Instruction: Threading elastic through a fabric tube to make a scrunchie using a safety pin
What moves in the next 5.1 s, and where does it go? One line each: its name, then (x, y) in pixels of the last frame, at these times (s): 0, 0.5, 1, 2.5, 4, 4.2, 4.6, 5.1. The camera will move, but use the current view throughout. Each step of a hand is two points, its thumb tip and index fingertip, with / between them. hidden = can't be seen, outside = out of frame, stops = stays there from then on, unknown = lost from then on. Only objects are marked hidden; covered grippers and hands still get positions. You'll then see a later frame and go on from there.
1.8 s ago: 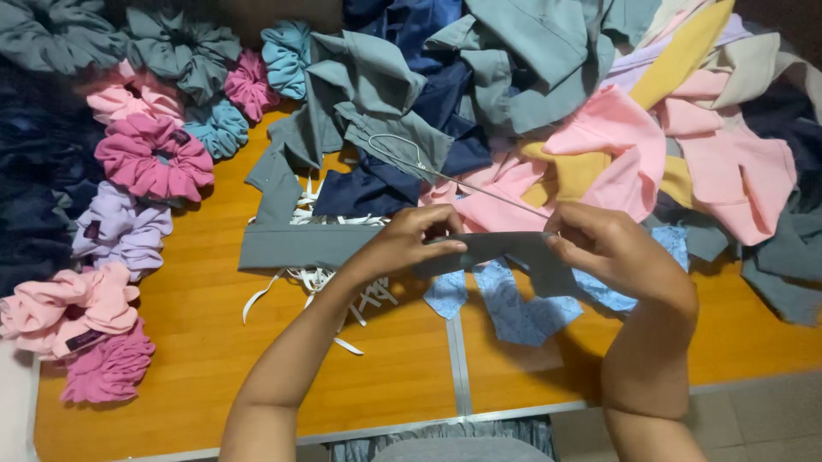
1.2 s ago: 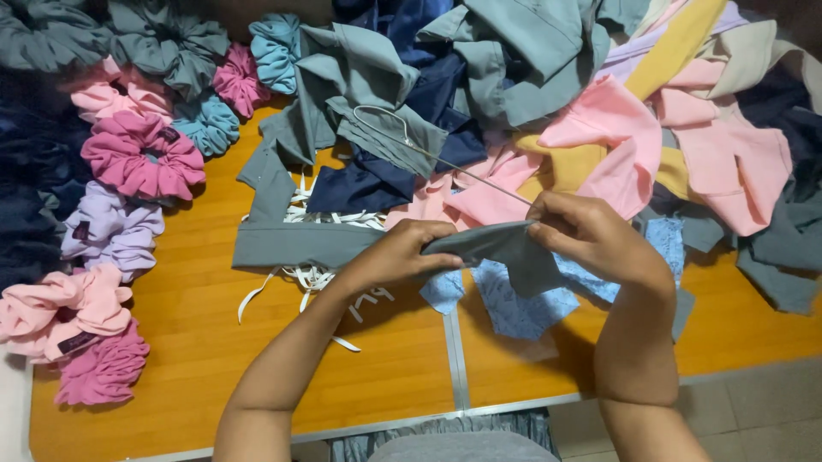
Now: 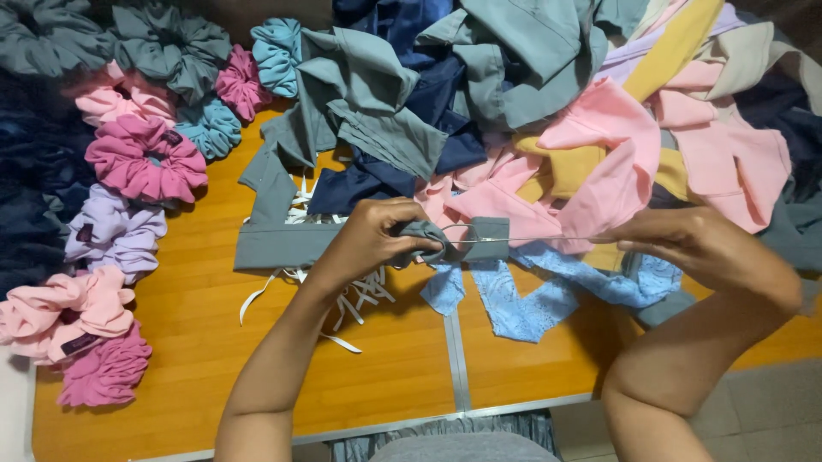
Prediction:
grey-green fabric tube: (295, 246) (293, 245) (297, 246) (304, 250) (293, 261) (299, 263) (308, 262) (272, 254)
thin metal wire loop turner: (565, 239) (562, 243) (551, 249) (588, 275) (578, 268) (586, 274) (551, 275) (565, 274)
left hand: (442, 250)/(433, 238) (443, 246)/(438, 238) (450, 242)/(432, 213) (453, 258)/(452, 255) (449, 250)/(455, 247) (459, 269)/(481, 251) (483, 280)/(501, 251) (427, 267)/(396, 258)
right hand: (626, 256)/(601, 241) (622, 263)/(596, 246) (603, 268)/(575, 257) (643, 290)/(609, 272) (634, 289)/(594, 267) (649, 288)/(598, 270) (575, 289)/(557, 272) (598, 293)/(579, 274)

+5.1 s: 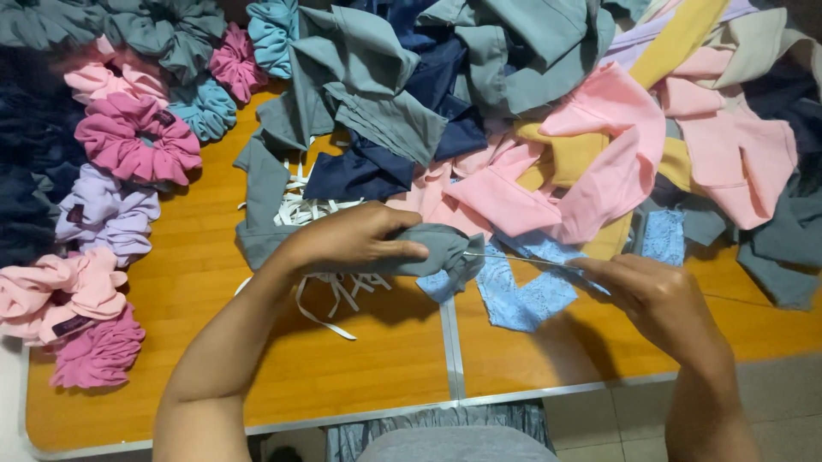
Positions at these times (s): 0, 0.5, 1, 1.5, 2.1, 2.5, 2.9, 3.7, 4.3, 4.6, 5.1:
grey-green fabric tube: (267, 240) (298, 255) (419, 261) (317, 247) (355, 267) (465, 268) (345, 234) (475, 264) (366, 222) (320, 214) (347, 223)
thin metal wire loop turner: (565, 266) (549, 268) (531, 268) (538, 268) (528, 265) (542, 266) (521, 274) (573, 273) (513, 246) (532, 246) (547, 251)
left hand: (426, 256)/(394, 247) (469, 271)/(447, 266) (438, 244)/(430, 205) (452, 274)/(432, 265) (484, 299)/(521, 256) (445, 283)/(422, 266) (505, 289)/(470, 268) (441, 257)/(442, 242) (483, 233)/(465, 229) (452, 234)/(425, 226) (493, 306)/(495, 227)
right hand: (598, 286)/(579, 266) (579, 281)/(556, 264) (573, 275)/(541, 265) (573, 281)/(549, 266) (538, 281)/(524, 273) (567, 284)/(548, 273) (553, 282)/(536, 272) (581, 278)/(582, 274) (511, 261)/(516, 243) (589, 274)/(583, 259) (601, 277)/(591, 260)

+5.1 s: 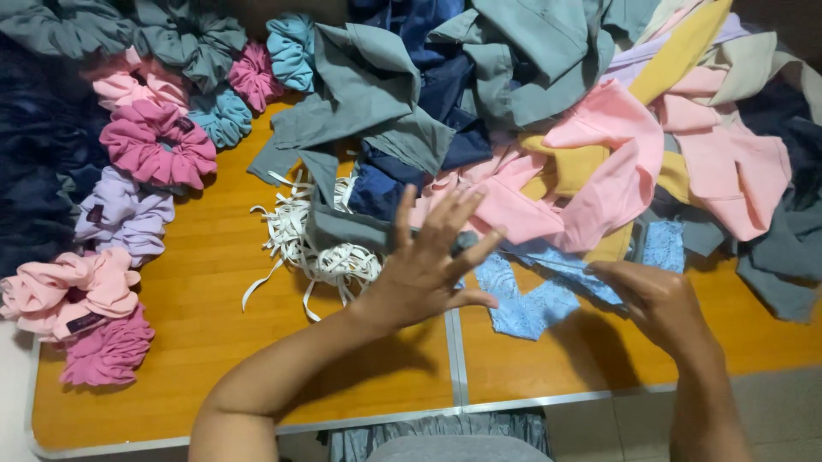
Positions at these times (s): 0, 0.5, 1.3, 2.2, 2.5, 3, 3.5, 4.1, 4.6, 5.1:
grey-green fabric tube: (357, 230) (347, 237) (440, 257) (454, 244) (364, 232) (432, 229) (385, 229) (475, 256) (476, 248) (366, 238)
thin metal wire loop turner: (552, 259) (543, 262) (570, 266) (592, 265) (548, 251) (564, 254) (552, 253) (568, 262) (590, 269) (557, 262)
left hand: (500, 309)/(504, 232) (470, 273)/(439, 255) (425, 267)/(406, 246) (416, 238)/(398, 226) (481, 259)/(454, 239) (397, 229)/(378, 214) (470, 271)/(489, 217) (436, 240)/(443, 244) (444, 292)/(455, 200) (475, 259)/(469, 231)
right hand: (605, 285)/(595, 268) (600, 281)/(594, 271) (636, 289)/(622, 281) (665, 289)/(647, 282) (602, 268)/(590, 261) (613, 274)/(602, 268) (597, 272)/(587, 263) (626, 279)/(612, 277) (653, 291)/(636, 293) (613, 279)/(599, 270)

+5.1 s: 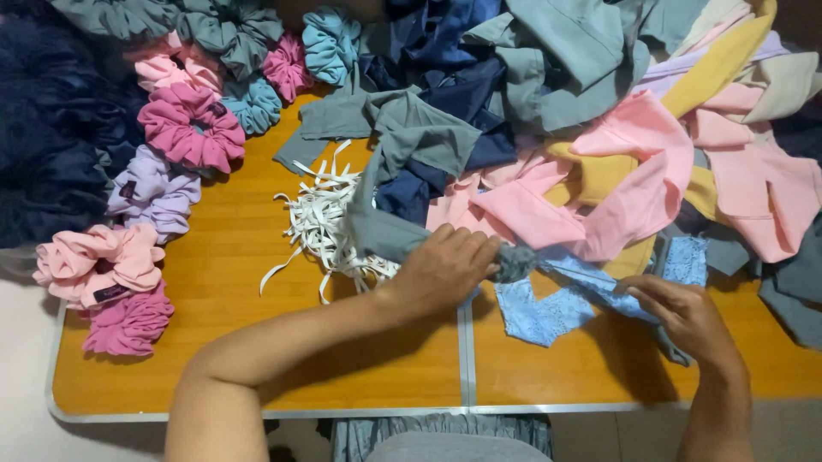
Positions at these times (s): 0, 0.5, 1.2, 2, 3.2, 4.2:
grey-green fabric tube: (392, 237) (479, 254) (408, 261) (464, 247) (410, 248) (499, 250)
thin metal wire loop turner: (578, 276) (607, 287) (605, 302) (592, 277) (578, 287) hidden
left hand: (498, 266)/(495, 238) (437, 249)/(431, 220) (481, 330)/(503, 278) (410, 242)/(416, 222) (506, 296)/(517, 258) (354, 234)/(368, 204)
right hand: (635, 297)/(620, 288) (668, 312)/(651, 316) (668, 318)/(649, 319) (651, 298)/(634, 303) (597, 304)/(575, 259) (652, 275)/(669, 252)

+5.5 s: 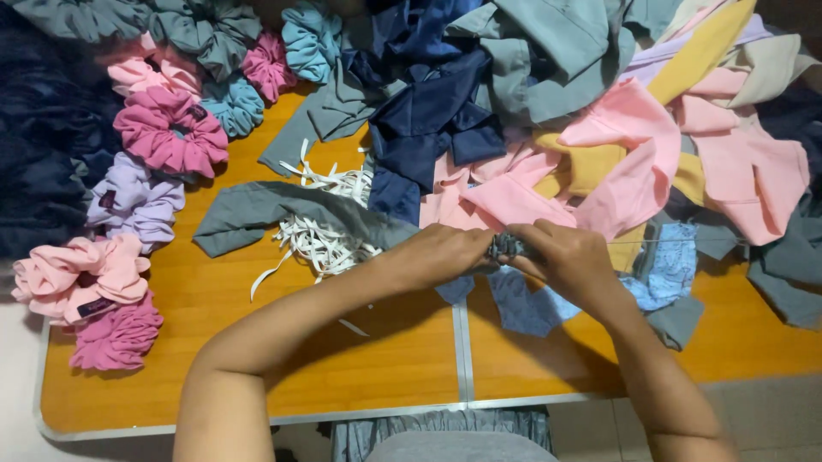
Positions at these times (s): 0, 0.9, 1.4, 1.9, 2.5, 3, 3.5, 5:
grey-green fabric tube: (366, 225) (329, 238) (452, 258) (356, 258) (443, 245) (448, 233) (401, 230) (479, 236)
thin metal wire loop turner: (649, 240) (558, 274) (583, 267) (566, 263) (579, 260) (582, 254) (559, 248) (578, 249)
left hand: (488, 262)/(489, 247) (464, 303)/(481, 259) (462, 307)/(472, 202) (497, 275)/(462, 254) (430, 255)/(413, 247) (433, 245)/(431, 170) (463, 264)/(485, 201) (456, 226)/(457, 229)
right hand: (509, 256)/(509, 230) (610, 287)/(597, 274) (640, 281)/(625, 280) (619, 273)/(602, 277) (633, 270)/(619, 279) (632, 264)/(616, 276) (609, 262)/(597, 271) (626, 258)/(612, 273)

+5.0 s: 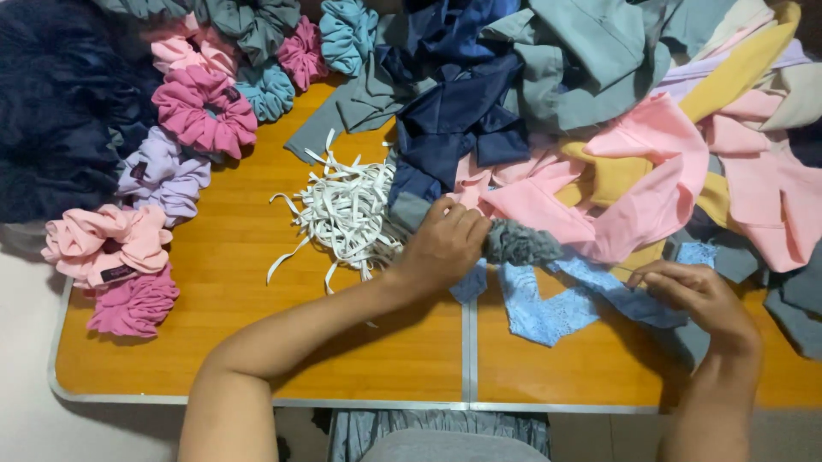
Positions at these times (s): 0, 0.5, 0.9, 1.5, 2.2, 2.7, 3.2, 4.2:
grey-green fabric tube: (503, 240) (482, 234) (499, 240) (476, 235) (452, 224) (437, 202) (460, 199) (458, 191)
thin metal wire loop turner: (597, 263) (599, 270) (590, 264) (587, 270) (574, 265) (587, 261) (549, 259) (633, 269)
left hand: (481, 228)/(481, 231) (429, 217)/(425, 176) (485, 226)/(479, 229) (399, 208)/(402, 208) (406, 206)/(411, 201) (381, 180)/(384, 174) (413, 172)/(409, 167) (396, 173)/(404, 167)
right hand: (646, 276)/(631, 290) (647, 287)/(630, 298) (636, 282)/(620, 289) (630, 286)/(614, 294) (635, 282)/(617, 290) (664, 289)/(645, 303) (566, 292)/(545, 266) (537, 232)/(527, 225)

